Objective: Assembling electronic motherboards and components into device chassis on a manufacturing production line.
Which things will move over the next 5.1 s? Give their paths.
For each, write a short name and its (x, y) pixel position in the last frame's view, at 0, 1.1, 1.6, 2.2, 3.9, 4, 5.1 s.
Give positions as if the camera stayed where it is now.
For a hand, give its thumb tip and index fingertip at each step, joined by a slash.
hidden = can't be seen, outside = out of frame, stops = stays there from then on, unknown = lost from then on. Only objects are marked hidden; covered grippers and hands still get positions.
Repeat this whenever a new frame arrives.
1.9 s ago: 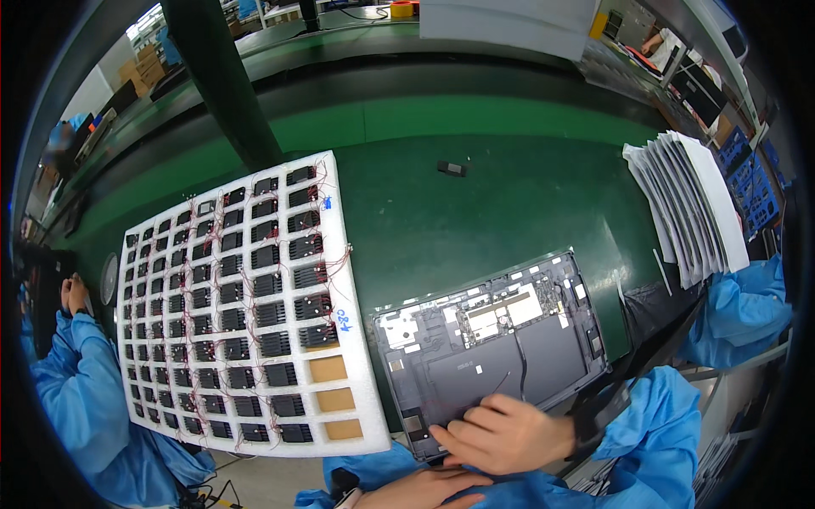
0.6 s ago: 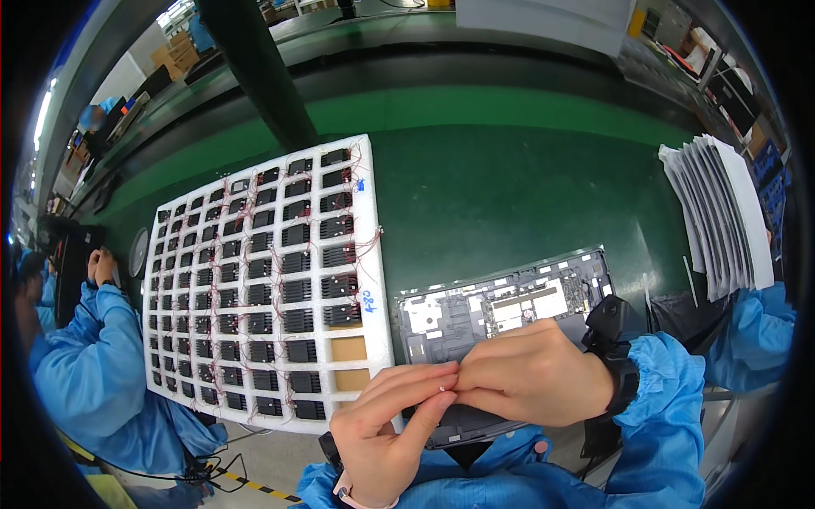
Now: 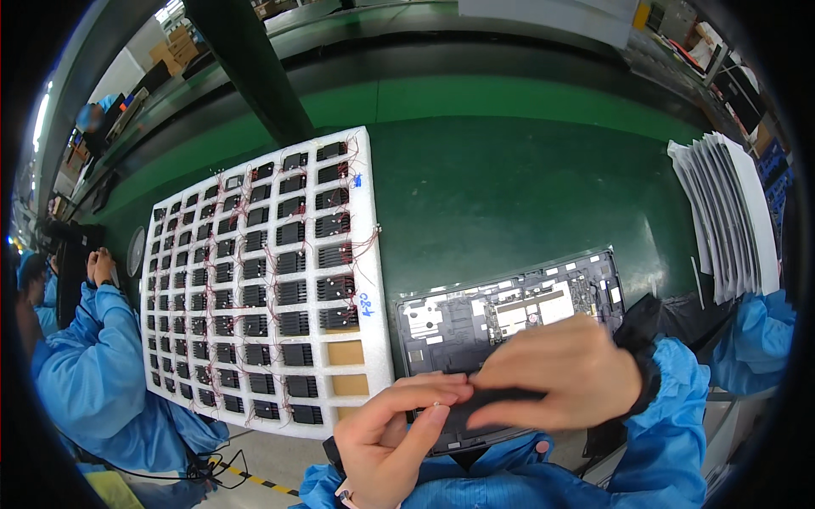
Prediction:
motherboard with metal shield: (542, 308) (538, 321) (537, 335) stops
left hand: (443, 410)/(456, 398) (466, 373)/(468, 363) (474, 369)/(477, 363) (482, 380)/(484, 374) (490, 383)/(486, 384) (489, 383)/(486, 384) (486, 383)/(486, 377)
right hand: (479, 408)/(484, 379) (525, 354)/(499, 310) (533, 364)/(506, 322) (530, 363)/(509, 329) (531, 363)/(513, 346) (530, 362)/(513, 346) (531, 366)/(523, 350)

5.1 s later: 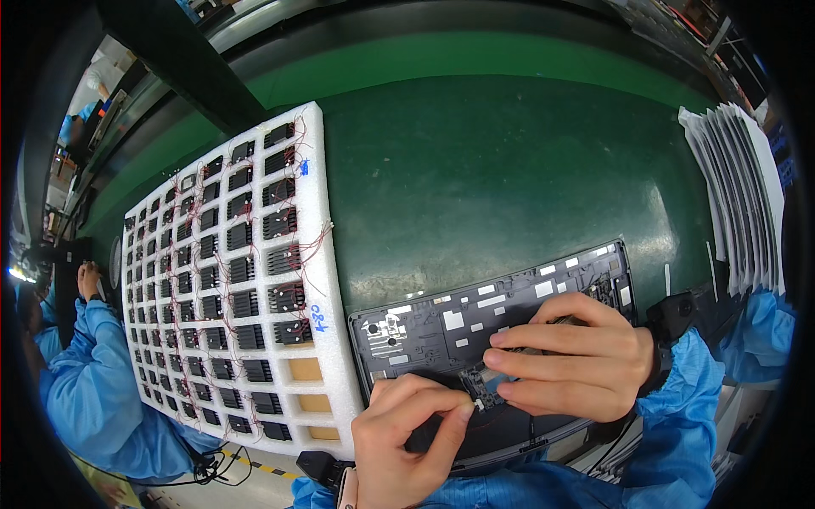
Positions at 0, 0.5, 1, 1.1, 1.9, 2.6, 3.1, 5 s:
motherboard with metal shield: (530, 363) (529, 364) (530, 358) (530, 358) (534, 368) (535, 329) (538, 331) (536, 362)
left hand: (465, 405)/(465, 399) (465, 405)/(465, 400) (462, 402)/(465, 390) (465, 404)/(467, 389) (467, 407)/(468, 399) (495, 414)/(493, 407) (512, 418)/(511, 407) (467, 409)/(472, 401)
right hand: (519, 391)/(507, 376) (523, 397)/(517, 382) (520, 380)/(506, 362) (519, 379)/(505, 360) (511, 387)/(515, 373) (520, 352)/(508, 327) (522, 352)/(511, 329) (516, 377)/(511, 366)

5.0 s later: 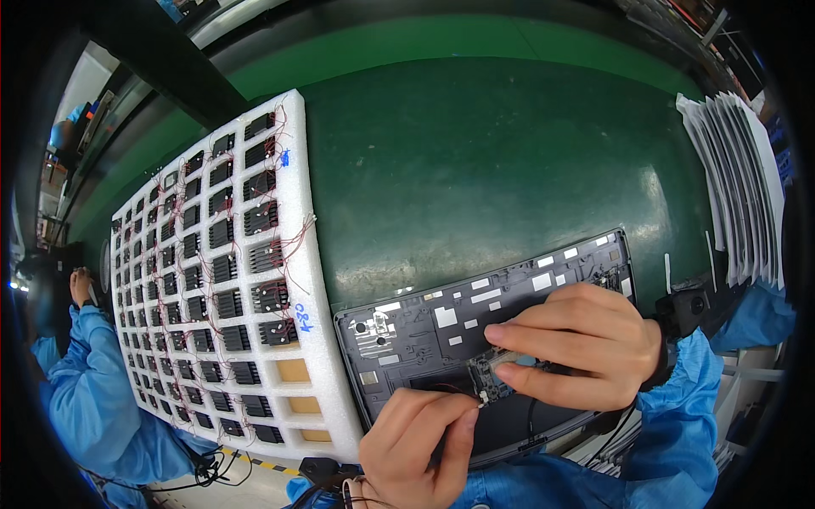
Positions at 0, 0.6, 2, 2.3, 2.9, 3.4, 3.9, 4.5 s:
motherboard with metal shield: (535, 359) (533, 370) (533, 377) (532, 377) (535, 374) (539, 365) (530, 351) (507, 313)
left hand: (464, 408)/(469, 399) (472, 425)/(475, 411) (462, 424)/(465, 418) (463, 423)/(466, 417) (463, 417)/(466, 410) (466, 412)/(466, 404) (470, 385)/(476, 345) (446, 374)/(437, 319)
right hand: (514, 373)/(509, 363) (515, 385)/(511, 377) (517, 396)/(512, 383) (515, 390)/(509, 385) (514, 391)/(512, 382) (517, 388)/(518, 369) (518, 378)/(502, 348) (575, 312)/(561, 264)

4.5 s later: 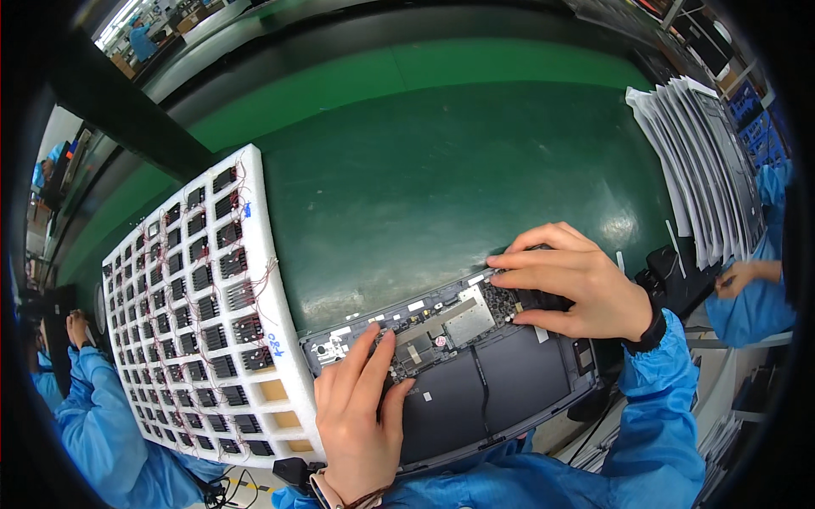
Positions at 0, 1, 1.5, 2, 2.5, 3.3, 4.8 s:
left hand: (405, 384)/(388, 337) (399, 390)/(391, 340) (395, 393)/(389, 342) (395, 391)/(405, 346) (399, 392)/(411, 349) (403, 391)/(413, 352) (398, 394)/(388, 352)
right hand: (522, 320)/(499, 278) (533, 323)/(529, 301) (552, 323)/(556, 310) (548, 334)/(554, 328) (539, 344)/(548, 336) (533, 328)/(524, 309) (536, 319)/(521, 305)

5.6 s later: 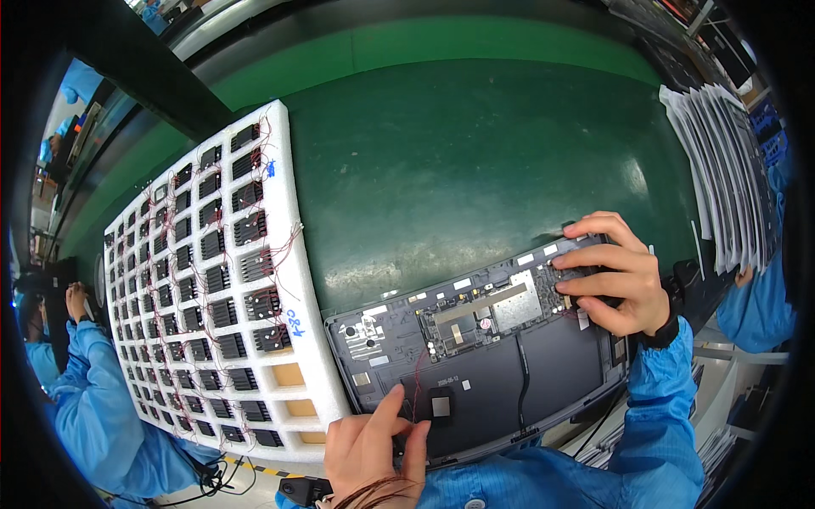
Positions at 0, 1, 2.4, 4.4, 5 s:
dark gray laptop chassis: (484, 352) (484, 352) (484, 352) (490, 351) (502, 163)
motherboard with metal shield: (492, 313) (487, 310) (485, 311) outside outside
left hand: (422, 425)/(401, 391) (470, 395)/(470, 339) (488, 390)/(496, 334) (470, 395)/(448, 339) (386, 481)/(340, 428)
right hand: (581, 302)/(564, 289) (575, 311)/(560, 290) (586, 314)/(571, 300) (620, 289)/(600, 287) (630, 94)/(613, 109)

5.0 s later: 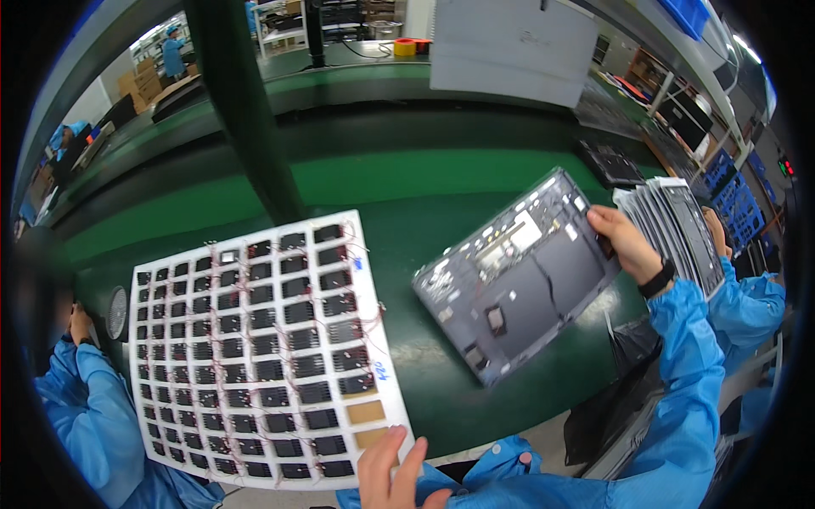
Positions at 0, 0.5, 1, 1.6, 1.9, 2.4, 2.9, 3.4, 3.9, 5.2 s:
dark gray laptop chassis: (520, 274) (413, 150) (381, 153) stops
dark gray laptop chassis: (610, 164) (610, 164) (610, 164) (610, 164) (610, 164) (610, 164) (610, 164) (610, 164) (590, 156) (597, 164)
left hand: (446, 487)/(423, 438) (354, 465)/(327, 432) (357, 417)/(359, 396) (351, 408)/(355, 399) (350, 413)/(355, 398) (354, 407)/(358, 396) (350, 411)/(354, 399) (347, 418)/(346, 397) (352, 413)/(351, 401) (345, 407)/(351, 391)
right hand: (585, 211)/(574, 223) (484, 143)/(480, 147) (479, 140)/(479, 136) (522, 172)/(517, 163) (521, 173)/(516, 163) (520, 173)/(515, 164) (541, 180)/(539, 171) (583, 184)/(598, 171) (588, 186)/(590, 162) (636, 208)/(633, 168)

